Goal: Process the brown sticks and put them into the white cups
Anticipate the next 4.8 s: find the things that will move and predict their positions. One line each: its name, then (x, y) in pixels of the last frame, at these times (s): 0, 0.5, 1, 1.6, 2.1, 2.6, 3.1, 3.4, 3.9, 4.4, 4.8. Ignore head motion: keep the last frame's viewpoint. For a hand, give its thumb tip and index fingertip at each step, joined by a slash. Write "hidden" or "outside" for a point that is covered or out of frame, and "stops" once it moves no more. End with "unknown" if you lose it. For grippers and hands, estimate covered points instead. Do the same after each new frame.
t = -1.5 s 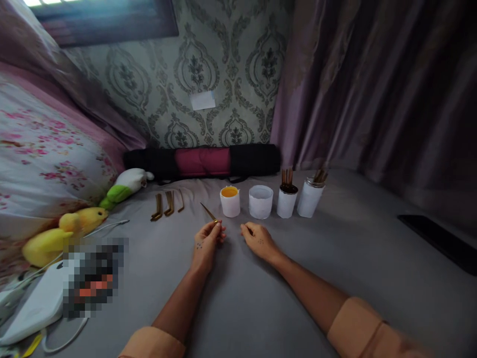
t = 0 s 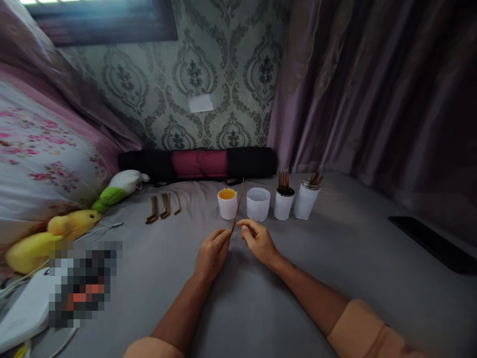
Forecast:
thin brown stick: (238, 207) (250, 215) (251, 215) (252, 216) (252, 217) (254, 216) (252, 217) (252, 216) (251, 218) (252, 220) (253, 224)
right hand: (244, 228)/(237, 225) (244, 230)/(238, 223) (242, 229)/(239, 226) (243, 228)/(239, 227) (244, 227)/(240, 227) (245, 225)/(240, 225) (245, 225)/(241, 226) (245, 225)/(241, 226) (243, 225)/(241, 224) (261, 208)/(257, 212) (276, 205)/(270, 209)

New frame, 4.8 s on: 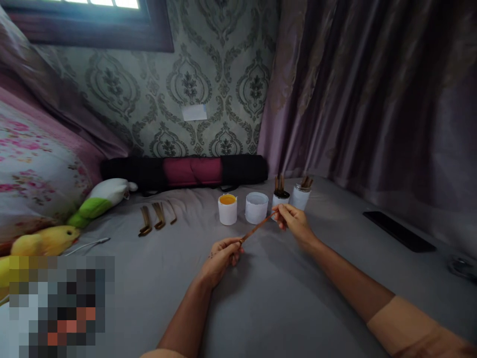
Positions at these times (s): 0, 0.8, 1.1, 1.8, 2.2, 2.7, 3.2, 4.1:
thin brown stick: (259, 226) (264, 226) (272, 223) (313, 181) (310, 174) (299, 179) (292, 180) (286, 182)
left hand: (241, 243)/(244, 241) (242, 243)/(240, 247) (235, 239)/(234, 243) (224, 236)/(225, 237) stops
right hand: (280, 206)/(273, 211) (289, 207)/(286, 212) (300, 202)/(297, 206) (345, 164)/(343, 169) (338, 154)/(335, 158) (315, 157)/(314, 160) (301, 161)/(300, 164) (289, 167)/(288, 170)

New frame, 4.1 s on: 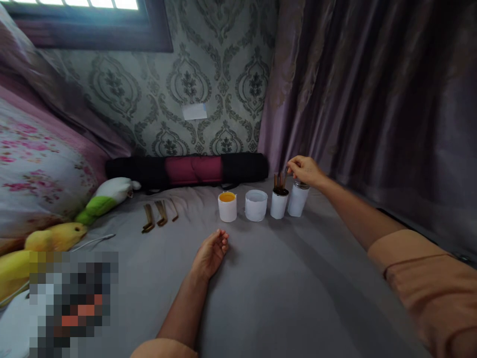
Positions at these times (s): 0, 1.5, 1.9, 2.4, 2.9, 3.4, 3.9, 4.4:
right hand: (288, 164)/(287, 167) (279, 175)/(276, 178) (279, 175)/(275, 177) (280, 176)/(275, 174) (280, 177)/(276, 172) (279, 174)/(276, 171) (268, 193)/(266, 200) (242, 217)/(241, 225)

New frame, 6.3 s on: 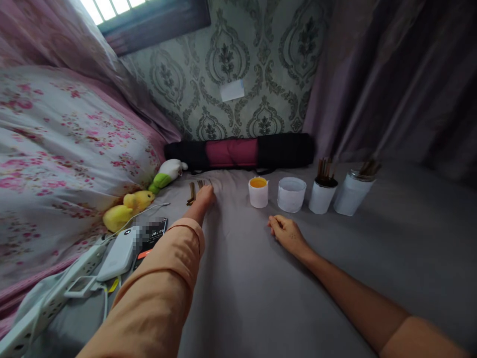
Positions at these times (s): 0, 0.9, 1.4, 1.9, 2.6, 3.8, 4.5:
thin brown stick: (211, 185) (211, 185) hidden hidden (225, 190) (241, 207) (240, 194)

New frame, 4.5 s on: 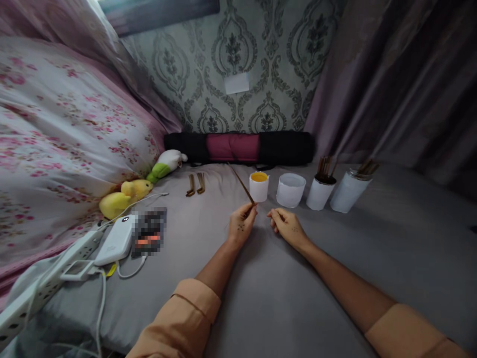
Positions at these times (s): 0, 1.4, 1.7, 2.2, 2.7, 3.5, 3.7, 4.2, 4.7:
thin brown stick: (243, 185) (284, 199) (284, 201) (283, 204) (285, 204) (283, 204) (285, 203) (287, 201) (289, 201)
left hand: (256, 209)/(259, 204) (263, 219)/(269, 213) (262, 220)/(267, 215) (261, 219)/(266, 215) (262, 219)/(267, 217) (269, 220)/(272, 217) (268, 221)/(272, 217) (269, 226)/(277, 222) (271, 227)/(277, 223)
right hand: (272, 210)/(268, 217) (274, 212)/(271, 204) (275, 212)/(271, 206) (275, 209)/(270, 208) (274, 209)/(270, 209) (278, 207)/(275, 208) (279, 208)/(277, 209) (281, 211)/(278, 211) (282, 212)/(277, 212)

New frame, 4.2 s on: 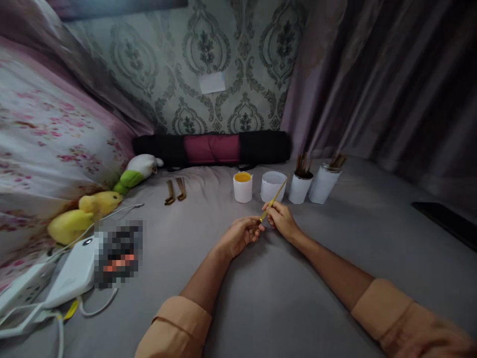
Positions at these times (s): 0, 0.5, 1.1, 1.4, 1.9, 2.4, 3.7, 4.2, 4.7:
thin brown stick: (274, 200) (274, 200) (272, 207) (274, 208) (276, 206) (278, 204) hidden (339, 150) (320, 154)
left hand: (257, 226)/(264, 220) (259, 227)/(265, 222) (259, 228)/(264, 223) (260, 229)/(264, 224) (260, 228)/(264, 224) (259, 227)/(263, 223) (251, 219)/(255, 216) stops
right hand: (268, 209)/(264, 209) (268, 210)/(264, 211) (274, 197)/(272, 200) (285, 187)/(281, 190) (300, 176)/(292, 182) (300, 180)/(297, 185) unknown

